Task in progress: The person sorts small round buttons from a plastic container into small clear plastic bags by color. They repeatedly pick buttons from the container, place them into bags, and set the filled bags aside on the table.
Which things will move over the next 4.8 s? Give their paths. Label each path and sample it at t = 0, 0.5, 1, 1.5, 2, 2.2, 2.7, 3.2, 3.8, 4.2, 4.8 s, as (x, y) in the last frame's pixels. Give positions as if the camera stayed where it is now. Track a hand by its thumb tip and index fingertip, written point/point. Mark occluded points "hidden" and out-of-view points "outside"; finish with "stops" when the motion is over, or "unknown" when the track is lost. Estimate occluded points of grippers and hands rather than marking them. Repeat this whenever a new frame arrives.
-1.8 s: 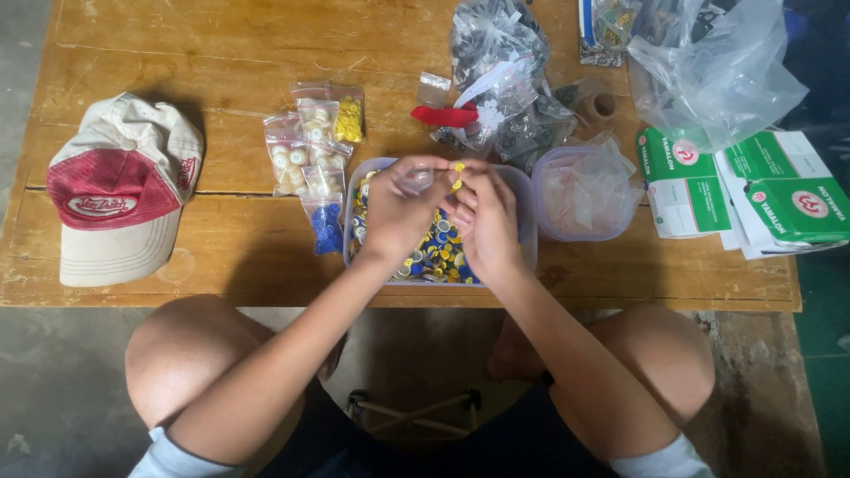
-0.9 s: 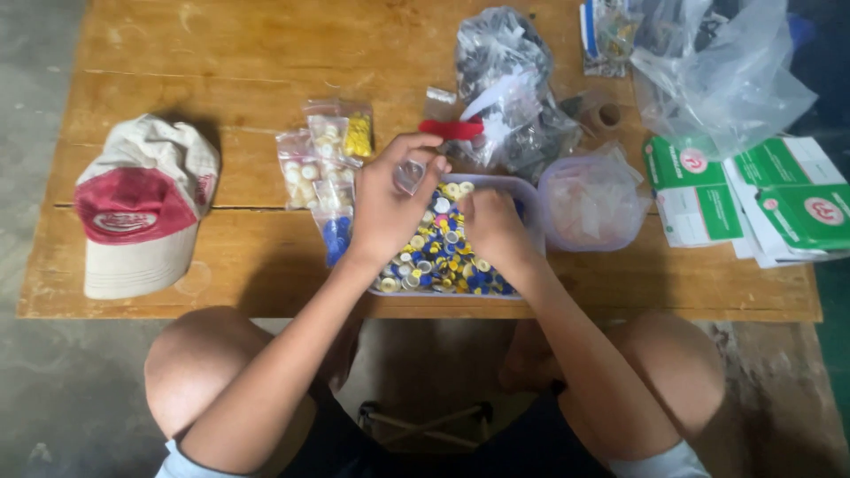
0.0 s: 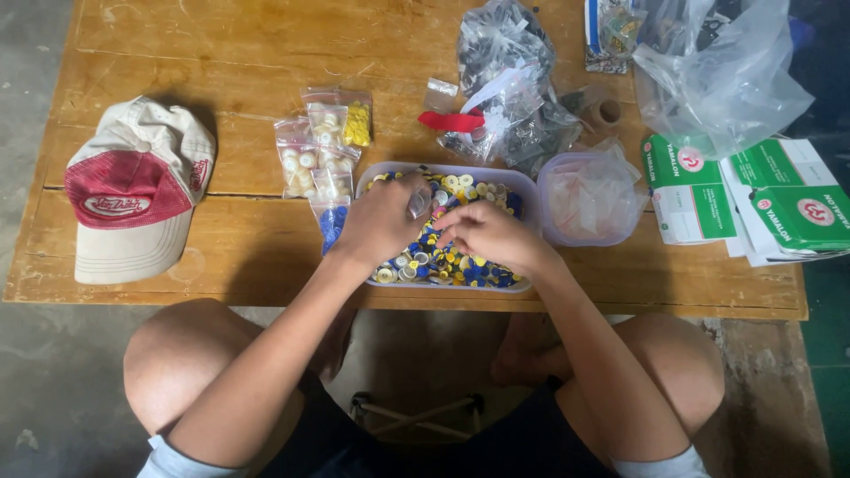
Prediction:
small clear zip bag with a few yellow buttons: (418, 204) (422, 206) (438, 212) (438, 219) (435, 222) (436, 224) (437, 226) (435, 224) (440, 221) (442, 211) (394, 172)
handful of yellow buttons: hidden (484, 215) (483, 203) (469, 213) (460, 213) (458, 215) (460, 215) (450, 214) (445, 219) hidden hidden
left hand: (425, 208)/(429, 198) (441, 211)/(435, 205) (456, 234)/(437, 217) (453, 242)/(444, 218) (456, 246)/(443, 214) (456, 249)/(443, 217) (454, 248)/(445, 213) (450, 244)/(443, 211) (451, 242)/(439, 219) (458, 225)/(453, 209) (412, 141)/(409, 151)
right hand: (462, 229)/(438, 225) (474, 194)/(452, 194) (484, 201)/(463, 171) (471, 203)/(448, 189) (470, 223)/(445, 194) (470, 222)/(446, 195) (460, 228)/(452, 194) (469, 210)/(443, 185) (458, 218)/(449, 192) (451, 199)/(457, 177) (471, 247)/(473, 235)

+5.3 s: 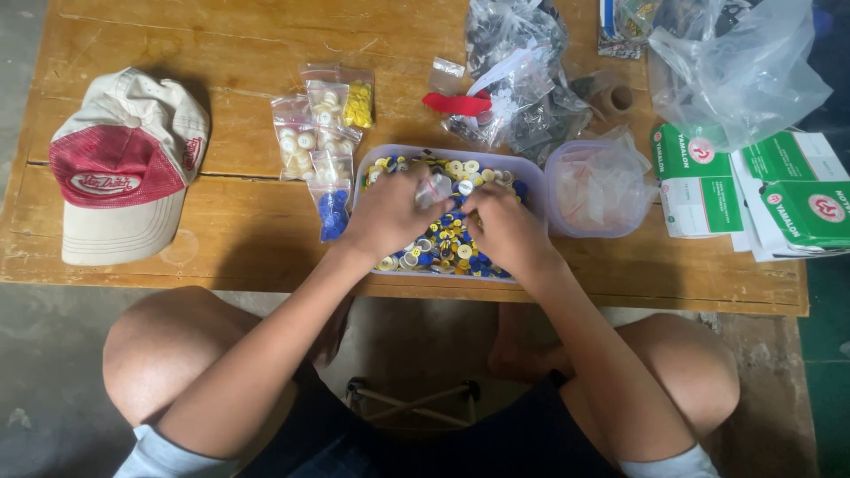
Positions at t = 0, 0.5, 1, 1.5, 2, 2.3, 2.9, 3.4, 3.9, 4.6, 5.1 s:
small clear zip bag with a few yellow buttons: (433, 191) (429, 223) (436, 228) (429, 193) (420, 169) (425, 168) (421, 157) (425, 154) (423, 153) (425, 158) (425, 163)
small yellow button: hidden hidden hidden (457, 203) (460, 179) (466, 168) stops
left hand: (451, 205)/(435, 196) (431, 236)/(436, 215) (438, 245)/(439, 227) (443, 198)/(443, 191) (450, 173)/(455, 169) (455, 164)/(461, 157) (464, 169)/(453, 156) (461, 167)/(460, 152) (459, 166)/(459, 151) stops
right hand: (470, 218)/(466, 208) (452, 248)/(441, 235) (459, 251)/(450, 239) (457, 210)/(449, 198) (460, 187)/(453, 168) (465, 179)/(465, 160) (462, 172)/(460, 158) (459, 175)/(462, 157) (469, 175)/(463, 161) (465, 176)/(461, 165) (464, 176)/(460, 169)

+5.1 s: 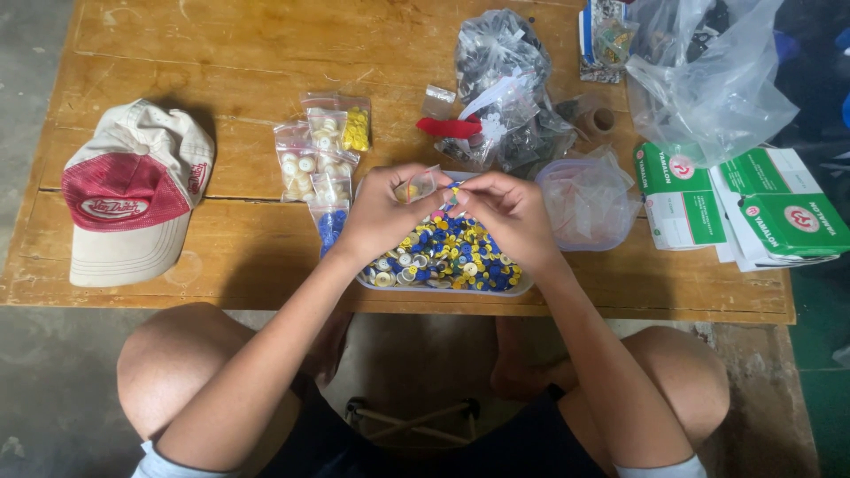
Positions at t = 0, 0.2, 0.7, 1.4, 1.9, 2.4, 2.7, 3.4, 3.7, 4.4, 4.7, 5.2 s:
small clear zip bag with a few yellow buttons: (417, 187) (417, 189) (417, 193) (433, 215) (421, 197) (418, 209) (418, 208) (415, 208) (410, 206) (408, 211) stops
left hand: (445, 193)/(452, 180) (447, 197)/(452, 184) (442, 198)/(453, 186) (451, 226)/(437, 225) (450, 196)/(443, 206) (407, 222)/(410, 212) (421, 215)/(426, 206) (416, 214)/(413, 217) (406, 210)/(401, 212) (422, 229)/(413, 213) (425, 238)/(416, 219) (423, 242)/(415, 221)
right hand: (454, 198)/(451, 191) (461, 198)/(457, 190) (459, 198)/(453, 191) (446, 210)/(438, 205) (473, 178)/(466, 167) (464, 231)/(478, 224) (455, 222)/(465, 216) (452, 213)/(453, 214) (445, 215)/(447, 216) (442, 213)/(445, 213) (449, 213)/(448, 221) (433, 240)/(427, 229)

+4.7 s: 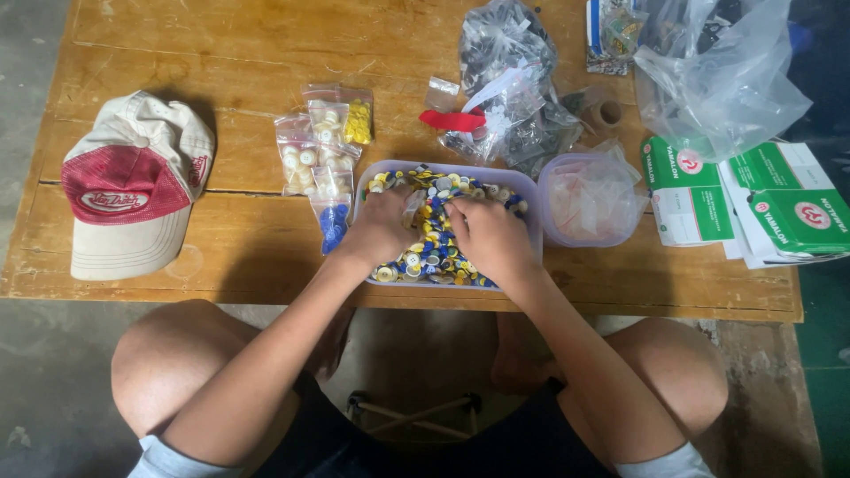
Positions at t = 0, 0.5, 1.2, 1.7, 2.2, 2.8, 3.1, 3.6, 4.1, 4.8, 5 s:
small clear zip bag with a few yellow buttons: (413, 207) (416, 208) (417, 202) (417, 203) (415, 204) (416, 203) (417, 202) (413, 192) (424, 179) (417, 173) (417, 174)
small yellow button: hidden hidden hidden hidden hidden hidden hidden (440, 207) (464, 172) stops
left hand: (427, 233)/(418, 213) (425, 237)/(417, 216) (422, 219)/(416, 206) (423, 221)/(415, 206) (426, 225)/(417, 205) (420, 224)/(414, 207) (420, 227)/(413, 209) (429, 205)/(423, 204) (457, 187)/(462, 177) (453, 182)/(458, 171) (452, 180)/(455, 168)
right hand: (451, 208)/(450, 216) (435, 235)/(429, 224) (447, 241)/(441, 235) (439, 239)/(430, 228) (435, 239)/(430, 231) (437, 236)/(431, 230) (434, 233)/(428, 226) (449, 203)/(442, 194) (461, 178)/(462, 166) stops

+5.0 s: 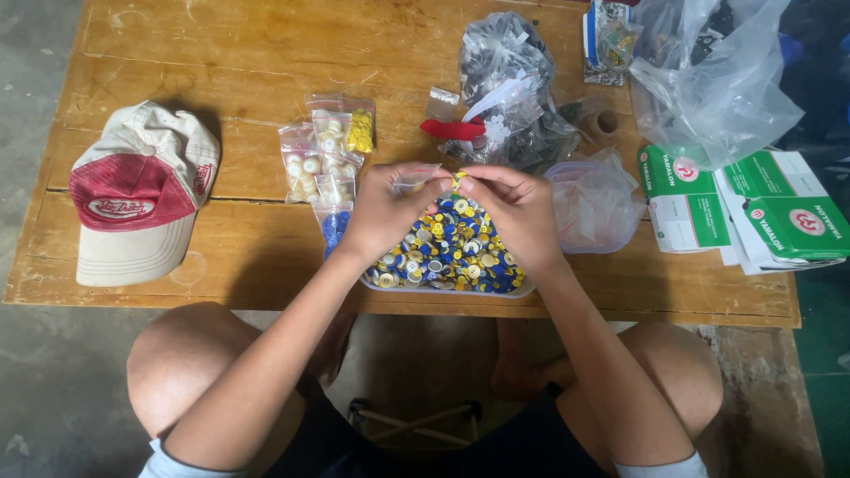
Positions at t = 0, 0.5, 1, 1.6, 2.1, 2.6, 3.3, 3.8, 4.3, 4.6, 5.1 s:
small clear zip bag with a few yellow buttons: (414, 181) (407, 178) (408, 172) (410, 180) (404, 178) (423, 191) (446, 215) (446, 206) (433, 214) (443, 217) (456, 206)
left hand: (448, 186)/(451, 174) (440, 177)/(447, 165) (445, 174)/(448, 164) (454, 174)/(451, 168) (450, 168)/(449, 162) (454, 191)/(454, 187) (464, 227)/(455, 212) (465, 216)/(455, 202) (451, 221)/(455, 221) (461, 221)/(465, 218) (489, 215)/(486, 217)
right hand: (459, 181)/(459, 168) (460, 182)/(461, 168) (461, 181)/(462, 168) (455, 184)/(457, 167) (453, 188)/(454, 172) (466, 182)/(465, 167) (454, 215)/(448, 204) (455, 205)/(445, 193) (442, 217)/(424, 195) (462, 222)/(432, 196) (472, 203)/(463, 197)

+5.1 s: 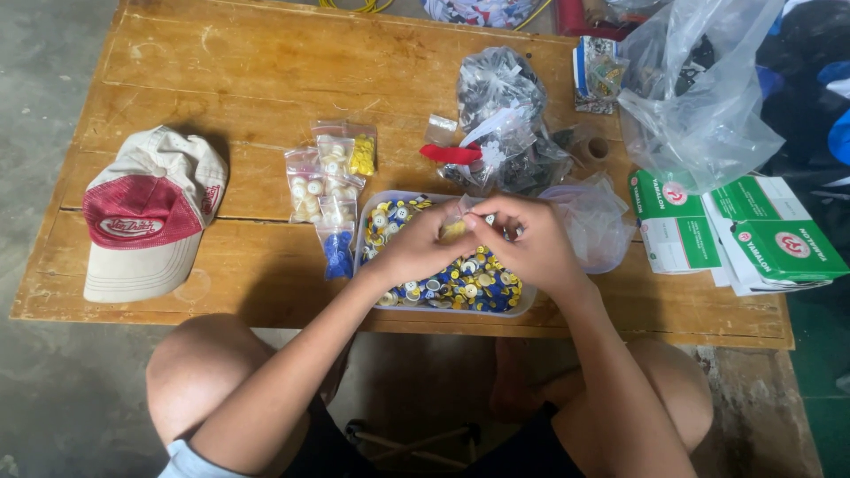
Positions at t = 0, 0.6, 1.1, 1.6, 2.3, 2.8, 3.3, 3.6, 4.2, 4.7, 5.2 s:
small clear zip bag with a few yellow buttons: (457, 223) (409, 240) (410, 232) (406, 225) (413, 221) (429, 232) (424, 217) (428, 212) (459, 175) (482, 173) (412, 184)
left hand: (488, 232)/(485, 233) (410, 252)/(416, 253) (430, 228)/(429, 228) (427, 214)/(425, 211) (428, 226)/(433, 217) (435, 233)/(444, 236) (450, 200)/(442, 227) (455, 201)/(445, 226) (484, 157)/(479, 193) (506, 185)/(485, 173) (435, 182)/(420, 192)
right hand: (472, 220)/(463, 214) (459, 255)/(466, 235) (443, 247)/(451, 234) (454, 230)/(458, 217) (457, 238)/(447, 238) (461, 241)/(450, 226) (428, 275)/(435, 248) (440, 263)/(439, 249) (464, 222)/(474, 236) (457, 237)/(459, 228) (423, 232)/(421, 225)

